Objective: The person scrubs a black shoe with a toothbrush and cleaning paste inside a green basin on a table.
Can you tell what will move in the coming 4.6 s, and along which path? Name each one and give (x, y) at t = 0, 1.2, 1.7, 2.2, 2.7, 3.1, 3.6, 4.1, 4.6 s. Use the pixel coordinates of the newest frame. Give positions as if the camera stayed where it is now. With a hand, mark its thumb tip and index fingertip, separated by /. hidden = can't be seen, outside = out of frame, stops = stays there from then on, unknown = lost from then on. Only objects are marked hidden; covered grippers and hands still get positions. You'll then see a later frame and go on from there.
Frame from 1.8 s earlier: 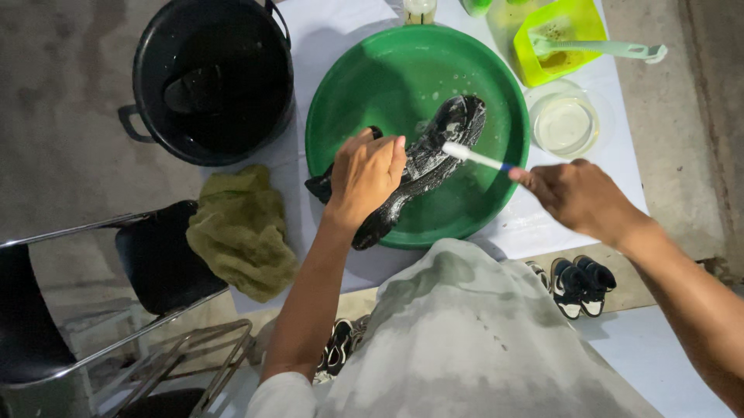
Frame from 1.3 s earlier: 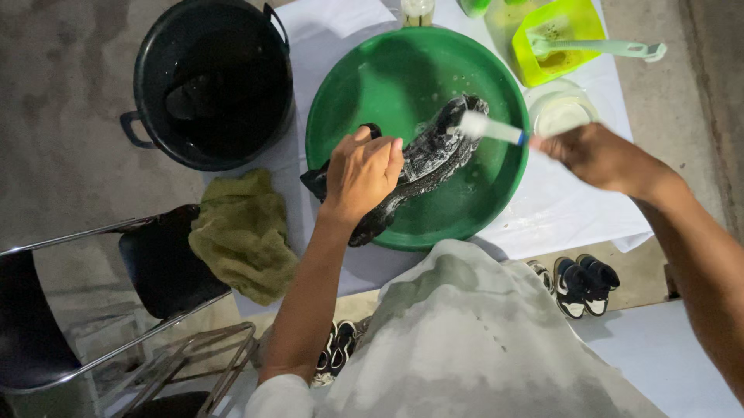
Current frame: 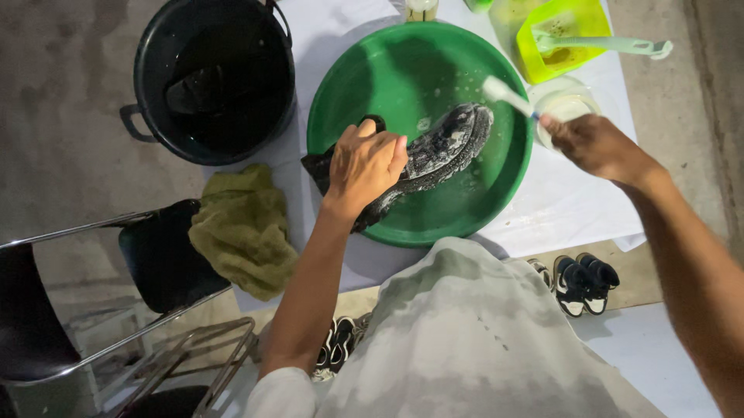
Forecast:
black soapy shoe: (413, 166) (403, 124) (402, 130) (411, 122) (409, 133) (405, 134) (404, 138) (395, 141) (396, 141)
white and blue toothbrush: (529, 110) (547, 65) (559, 47) (566, 58) (470, 180) (462, 187) (507, 150) (461, 177) (485, 151)
left hand: (404, 140)/(390, 154) (429, 148)/(406, 113) (439, 157)/(410, 122) (451, 147)/(424, 113) (463, 156)/(428, 127) (460, 157)/(425, 128) (459, 155)/(424, 127) (450, 154)/(409, 131) (451, 156)/(412, 132)
right hand: (541, 126)/(576, 161) (546, 101)/(559, 82) (566, 77)/(570, 74) (572, 87)/(575, 75) (483, 194)/(488, 191) (478, 199)/(480, 190) (512, 164)/(515, 157) (477, 190)/(478, 175) (487, 163)/(490, 154)

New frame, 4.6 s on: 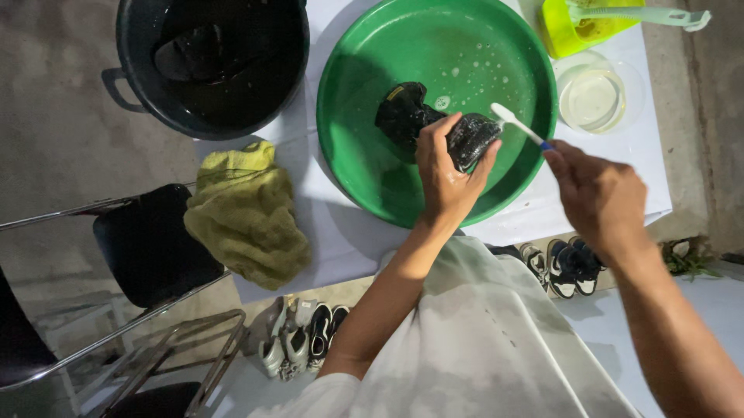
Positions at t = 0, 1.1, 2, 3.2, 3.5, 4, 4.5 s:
black soapy shoe: (435, 124) (403, 147) (418, 148) (416, 155) (418, 153) (434, 130) (421, 126)
white and blue toothbrush: (538, 140) (425, 189) (450, 188) (440, 199) (491, 139) (505, 126) (476, 156)
left hand: (497, 144)/(456, 114) (404, 189)/(384, 153) (407, 204)/(384, 174) (405, 213)/(375, 183) (404, 217)/(376, 187) (413, 199)/(393, 157) (410, 187)/(386, 150)
right hand: (540, 154)/(542, 144) (447, 205)/(445, 201) (460, 206)/(459, 199) (463, 203)/(457, 198) (499, 148)/(497, 152) (510, 133)/(511, 136) (493, 173)/(486, 154)

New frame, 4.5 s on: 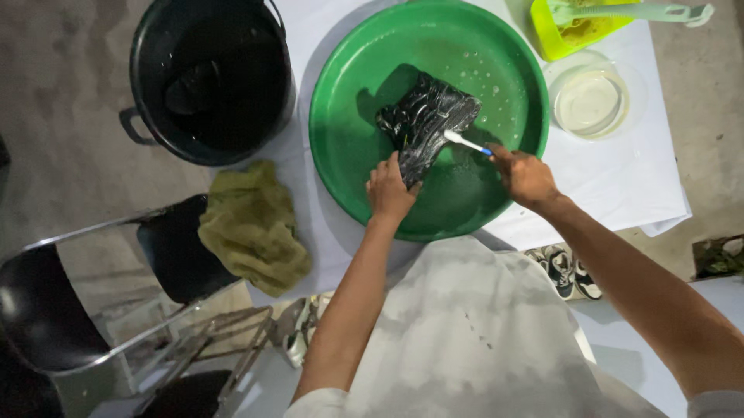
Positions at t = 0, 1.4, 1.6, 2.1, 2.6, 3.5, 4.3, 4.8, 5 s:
white and blue toothbrush: (481, 149) (457, 142) (490, 101) (503, 115) (516, 121) (473, 142) (440, 166) (441, 153) (470, 122)
left hand: (419, 184)/(394, 151) (415, 182)/(390, 152) (415, 180)/(390, 151) (414, 182)/(390, 152) (415, 181)/(389, 151) (425, 183)/(390, 155) (393, 160)/(392, 154) stops
right hand: (500, 165)/(491, 146) (472, 153)/(471, 150) (492, 120)/(499, 121) (510, 126)/(518, 130) (521, 131)/(528, 137) (490, 167)/(482, 151) (461, 173)/(466, 167) (460, 164)/(467, 158) (479, 130)/(488, 131)

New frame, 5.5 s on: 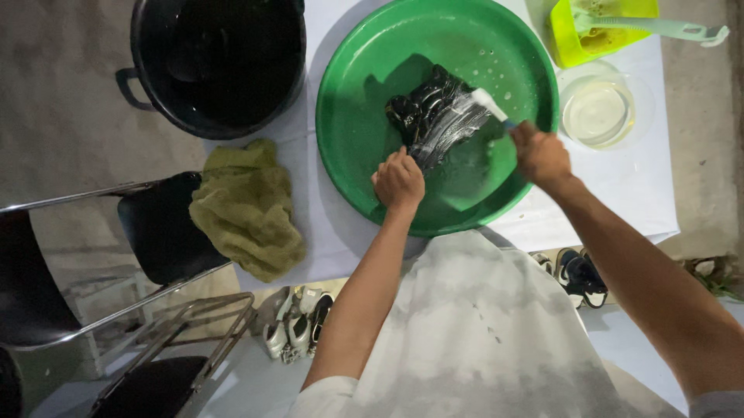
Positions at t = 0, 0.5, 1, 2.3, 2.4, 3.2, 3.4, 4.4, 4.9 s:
white and blue toothbrush: (505, 118) (474, 133) (496, 103) (501, 99) (520, 100) (468, 160) (517, 125) (502, 162) (503, 164)
left hand: (403, 155)/(403, 147) (411, 161)/(404, 147) (415, 166)/(405, 147) (414, 167)/(406, 150) (414, 167)/(405, 150) (409, 164)/(403, 150) (408, 164)/(402, 149) (424, 166)/(402, 148) (429, 195)/(402, 148)
right hand: (512, 134)/(519, 128) (495, 154)/(478, 129) (506, 127)/(498, 109) (517, 131)/(507, 105) (525, 117)/(522, 106) (495, 182)/(482, 165) (524, 145)/(524, 131) (506, 179)/(504, 179) (509, 183)/(507, 175)

